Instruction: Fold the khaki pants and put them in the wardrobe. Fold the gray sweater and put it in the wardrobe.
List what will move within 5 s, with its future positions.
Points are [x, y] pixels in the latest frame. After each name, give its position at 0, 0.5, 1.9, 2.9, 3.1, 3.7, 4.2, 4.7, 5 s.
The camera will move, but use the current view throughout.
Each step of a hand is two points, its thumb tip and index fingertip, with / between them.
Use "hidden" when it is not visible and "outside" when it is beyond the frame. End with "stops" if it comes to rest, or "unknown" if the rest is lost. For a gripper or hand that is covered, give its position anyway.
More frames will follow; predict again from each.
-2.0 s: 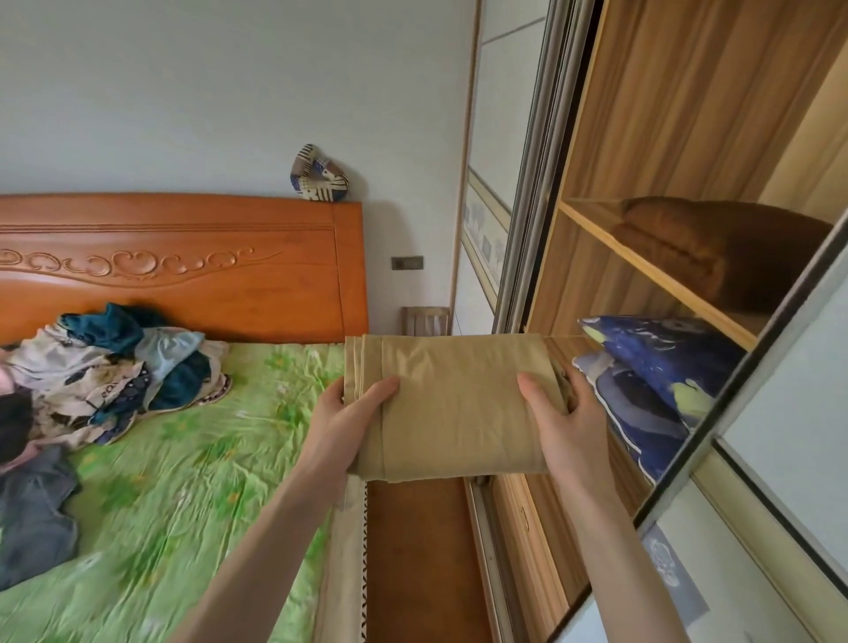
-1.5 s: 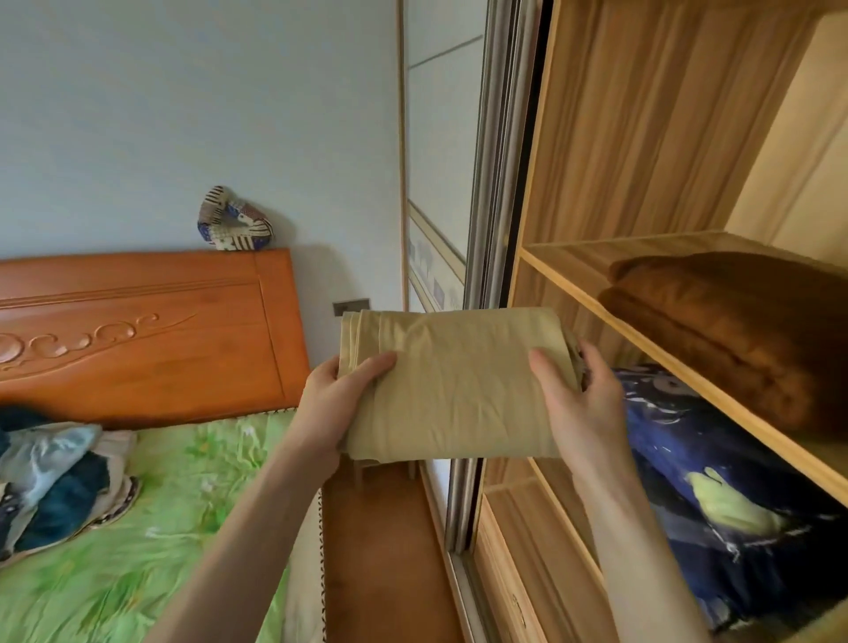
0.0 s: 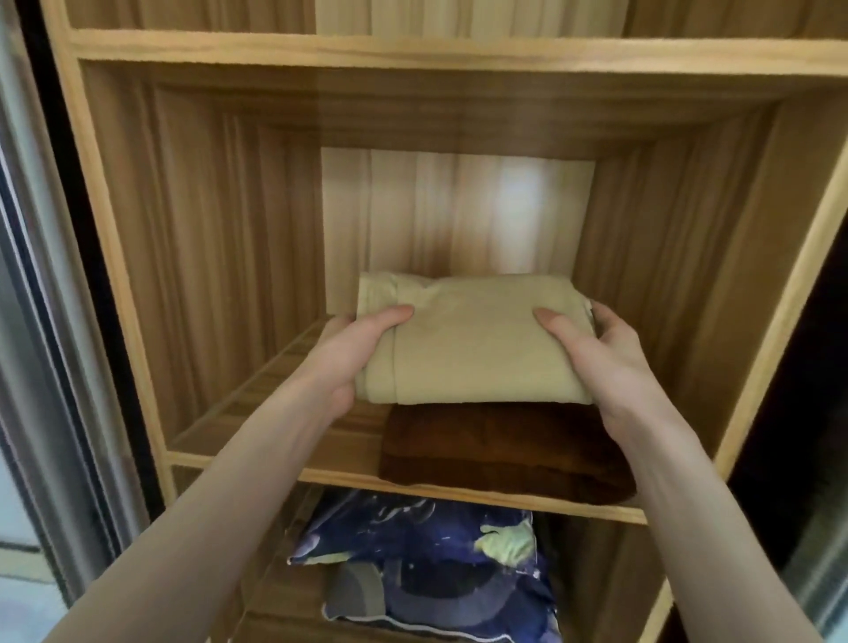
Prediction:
folded khaki pants: [474, 339] [495, 369] [461, 367] hidden hidden hidden hidden hidden hidden
left hand: [416, 304]/[389, 318] [447, 329]/[390, 303] [547, 433]/[553, 396] outside outside unknown
right hand: [539, 303]/[568, 288] [564, 338]/[592, 328] [638, 510]/[693, 462] unknown

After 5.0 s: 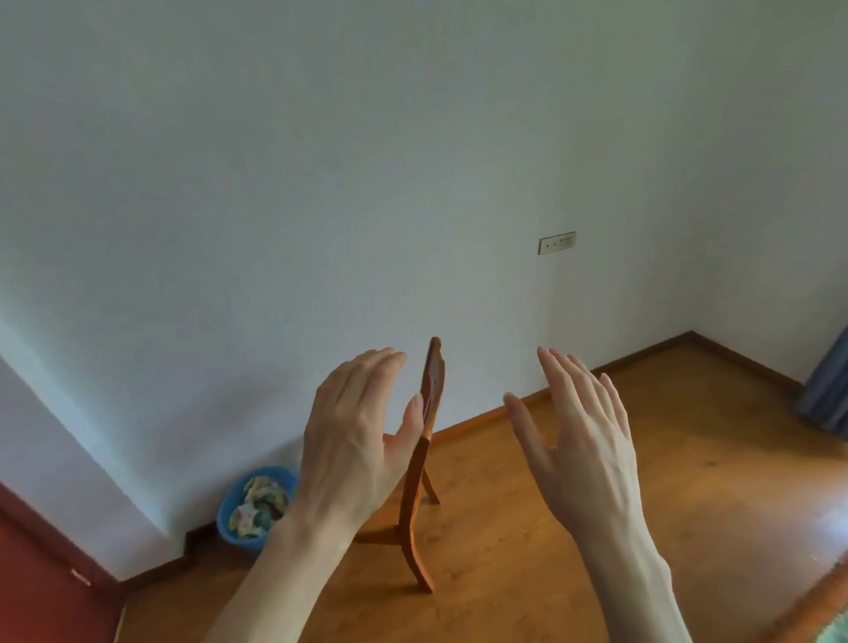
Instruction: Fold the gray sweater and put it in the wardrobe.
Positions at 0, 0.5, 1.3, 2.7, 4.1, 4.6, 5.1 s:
left hand: [417, 394]/[402, 358] [586, 314]/[578, 295] [691, 227]/[697, 217] outside outside outside outside
right hand: [507, 396]/[542, 353] [669, 350]/[710, 333] [764, 235]/[808, 221] outside outside outside outside

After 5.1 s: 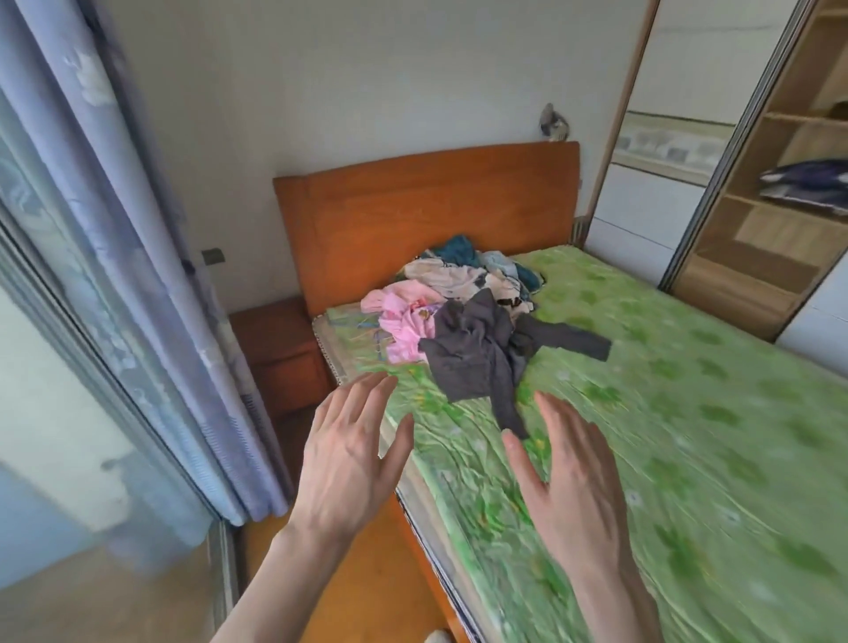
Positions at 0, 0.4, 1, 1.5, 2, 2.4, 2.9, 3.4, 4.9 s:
gray knit sweater: [470, 342] [470, 342] [470, 342] [470, 342] [470, 342] [475, 336] [525, 315] [577, 343] [646, 370]
left hand: [406, 414]/[391, 383] [427, 310]/[420, 293] [455, 280]/[453, 273] [466, 298]/[469, 291] [471, 331]/[480, 316] [464, 331]/[462, 338] [506, 311]/[510, 294] [573, 292]/[565, 290] [649, 290]/[640, 303]
right hand: [511, 432]/[542, 392] [502, 319]/[527, 304] [504, 278]/[521, 274] [488, 297]/[502, 294] [488, 340]/[503, 334] [512, 326]/[507, 327] [544, 259]/[544, 266] [631, 294]/[629, 297] [721, 325]/[713, 329]

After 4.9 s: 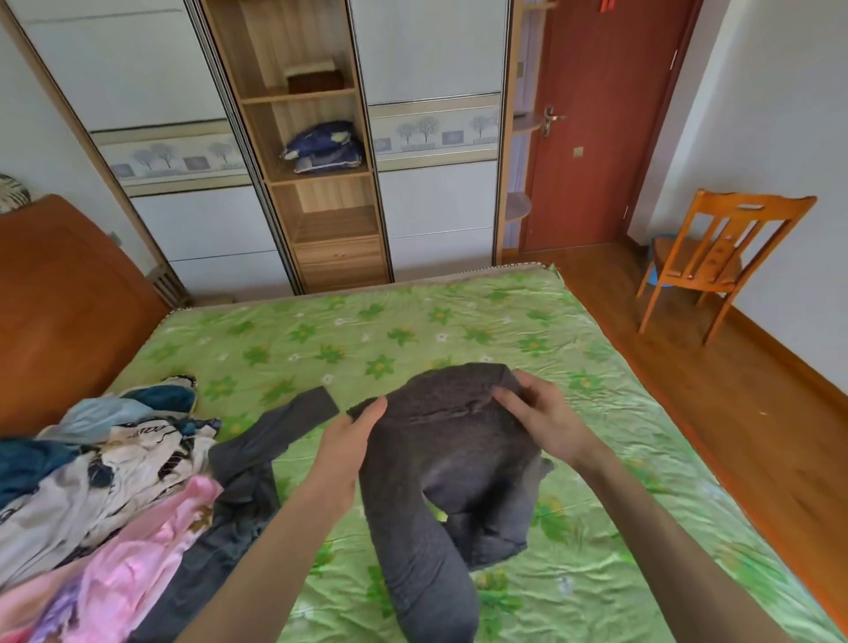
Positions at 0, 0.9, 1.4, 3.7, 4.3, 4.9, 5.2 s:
gray knit sweater: [448, 464] [411, 475] [434, 491] hidden [463, 498] stops
left hand: [389, 400]/[389, 416] [398, 371]/[386, 376] [441, 393]/[440, 391] unknown
right hand: [495, 390]/[491, 399] [461, 437]/[460, 439] [440, 388]/[453, 392] unknown

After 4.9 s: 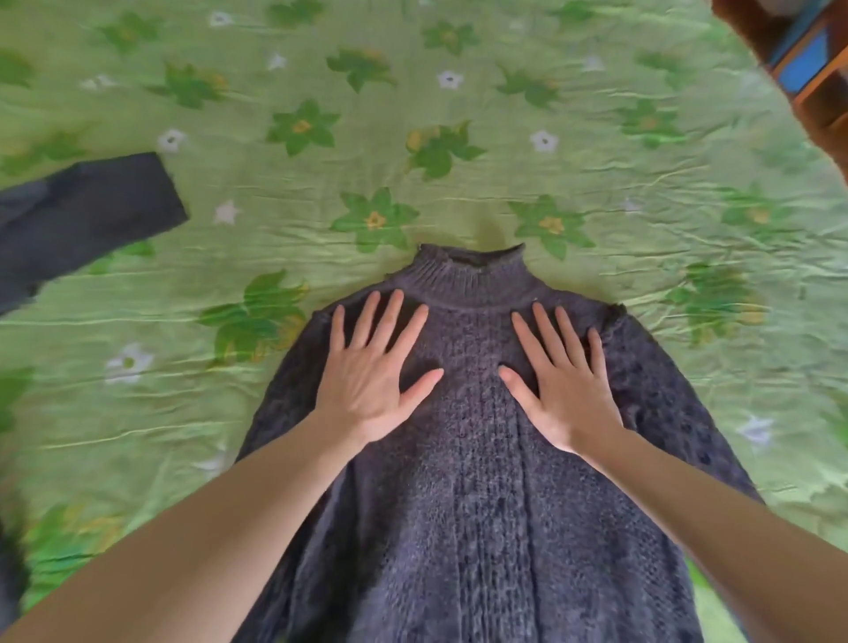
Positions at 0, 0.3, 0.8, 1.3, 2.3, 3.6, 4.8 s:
gray knit sweater: [484, 464] [484, 464] [484, 464] [519, 520] [617, 533] [526, 556] [480, 524]
left hand: [435, 369]/[416, 311] [438, 367]/[418, 312] [646, 446]/[623, 383] [705, 475]/[679, 405] [822, 503]/[788, 433] [574, 403]/[600, 398] [286, 502]/[269, 507]
right hand: [508, 367]/[521, 315] [504, 365]/[516, 313] [707, 435]/[706, 413] outside/[833, 518] outside [779, 429]/[705, 409] [370, 454]/[358, 393]

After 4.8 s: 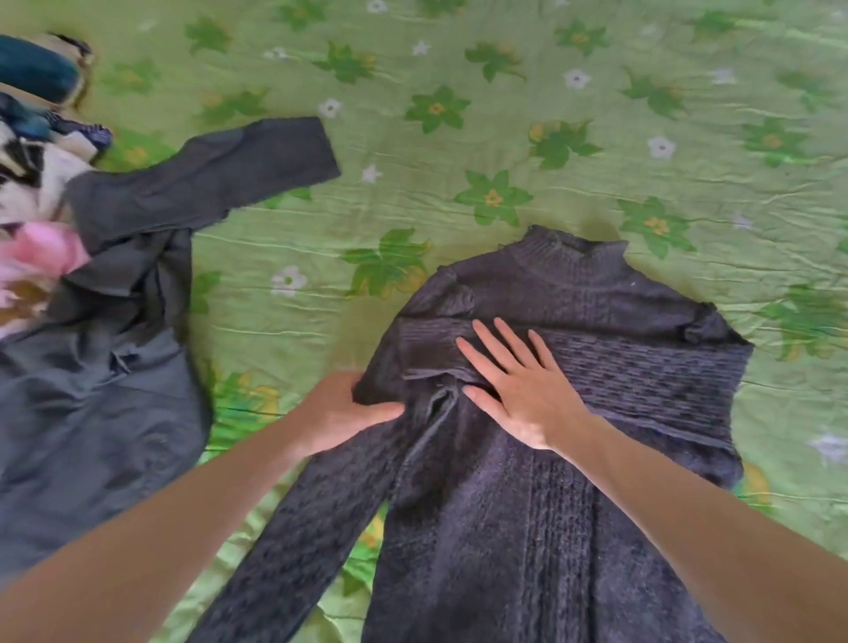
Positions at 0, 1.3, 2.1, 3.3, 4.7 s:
gray knit sweater: [543, 471] [505, 489] [526, 492] [559, 461] [553, 455]
left hand: [398, 408]/[386, 408] [101, 514]/[96, 501] [144, 398]/[176, 397] [435, 307]/[427, 304] [458, 288]/[477, 258]
right hand: [471, 385]/[465, 337] [255, 381]/[275, 368] [148, 474]/[175, 410] [715, 386]/[723, 392] [657, 316]/[667, 302]

